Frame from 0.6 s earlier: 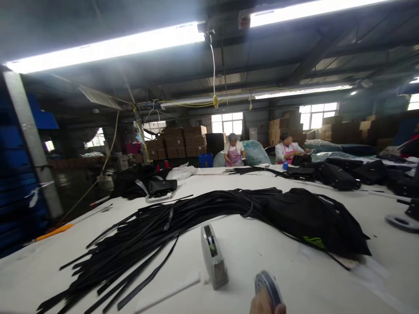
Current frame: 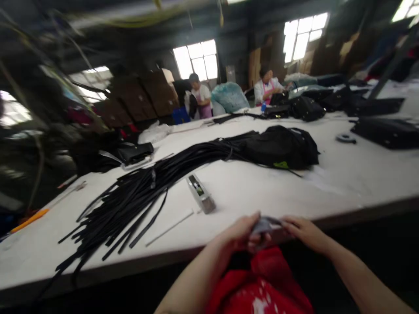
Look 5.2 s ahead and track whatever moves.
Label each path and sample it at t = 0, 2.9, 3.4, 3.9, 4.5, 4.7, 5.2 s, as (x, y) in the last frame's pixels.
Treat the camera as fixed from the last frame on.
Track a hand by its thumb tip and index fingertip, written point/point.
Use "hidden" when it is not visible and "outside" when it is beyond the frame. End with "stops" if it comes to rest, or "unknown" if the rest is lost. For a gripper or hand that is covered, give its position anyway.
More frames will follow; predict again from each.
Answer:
coiled grey strap: (265, 226) hidden hidden (310, 199) (299, 259) (285, 274) (271, 276)
narrow white paper strip: hidden hidden hidden (361, 163) (318, 249) (305, 275) (294, 264)
right hand: (281, 226)/(279, 232) (398, 165)/(403, 161) (398, 152)/(396, 155) (368, 168)/(368, 169) (340, 255)/(338, 260) (321, 276)/(317, 282) (280, 271)/(283, 279)

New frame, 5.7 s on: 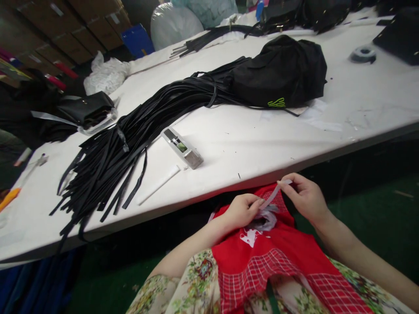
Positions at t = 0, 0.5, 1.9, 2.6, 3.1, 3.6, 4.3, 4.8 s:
coiled grey strap: (264, 219) (259, 214) (261, 215) (265, 218) (251, 203) (234, 196) (200, 205) (197, 194)
narrow white paper strip: (272, 194) hidden (263, 204) (259, 204) (256, 204) (231, 196) (200, 207) (197, 194)
left hand: (264, 202)/(267, 210) (263, 193)/(267, 204) (264, 210)/(264, 211) (269, 219)/(260, 209) (264, 213)/(256, 206) (232, 198)/(231, 195) (203, 209)/(200, 206) (197, 197)/(198, 195)
right hand: (278, 185)/(279, 188) (277, 218)/(271, 216) (263, 200)/(262, 206) (265, 214)/(265, 217) (265, 208)/(255, 202) (243, 197)/(232, 191) (179, 150)/(183, 155) (195, 160)/(199, 164)

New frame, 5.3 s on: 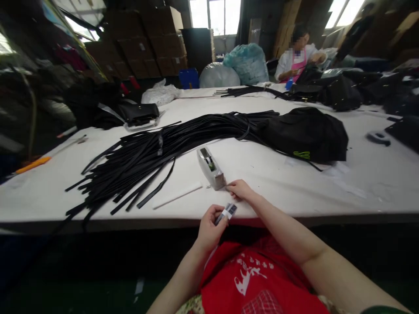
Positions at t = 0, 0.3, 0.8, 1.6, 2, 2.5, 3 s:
coiled grey strap: (227, 214) (224, 213) (225, 214) (224, 214) (218, 200) (226, 214) (229, 217)
narrow white paper strip: (227, 214) (224, 213) (225, 212) (225, 212) (218, 198) (225, 200) (226, 204)
left hand: (227, 218)/(222, 215) (227, 217)/(222, 214) (229, 217)/(225, 211) (227, 212)/(222, 213) (220, 198)/(217, 201) (220, 198)/(223, 205) (223, 197)/(226, 205)
right hand: (219, 187)/(223, 191) (228, 193)/(229, 197) (230, 212)/(231, 219) (227, 216)/(232, 224) (234, 214)/(229, 215) (237, 212)/(235, 214) (239, 214)/(235, 207)

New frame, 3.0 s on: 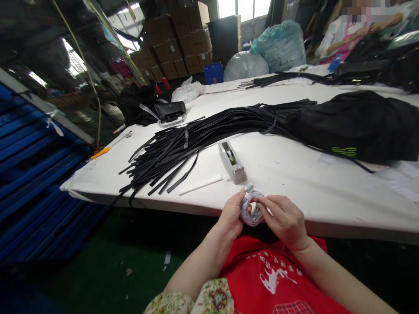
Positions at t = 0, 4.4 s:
black bag with green logo: (359, 126) (371, 116)
right hand: (263, 207)/(258, 199) (406, 89)/outside

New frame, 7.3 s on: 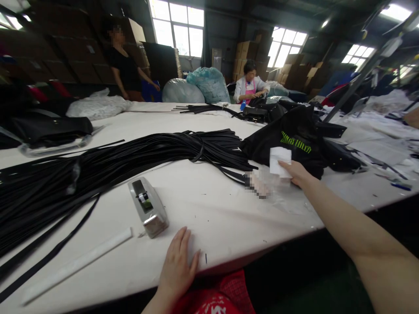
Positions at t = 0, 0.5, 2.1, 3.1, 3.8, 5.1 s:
bunch of white paper scraps: (280, 162) (248, 187) (225, 225) (219, 221) (223, 223) (220, 221)
left hand: (195, 249)/(192, 231) (252, 219)/(247, 189) (230, 211)/(232, 212) (220, 206)/(222, 206) (224, 215)/(228, 206) (223, 213)/(224, 211)
right hand: (277, 162)/(278, 161) (242, 183)/(242, 182) (235, 195)/(230, 200) (236, 184)/(238, 185) (226, 212)/(228, 209) (261, 171)/(262, 170)

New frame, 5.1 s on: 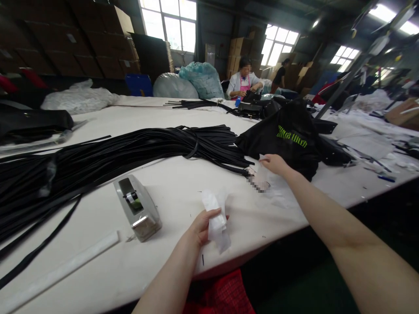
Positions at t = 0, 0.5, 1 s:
right hand: (258, 167)/(258, 166) (264, 191)/(269, 190) (274, 183)/(277, 185)

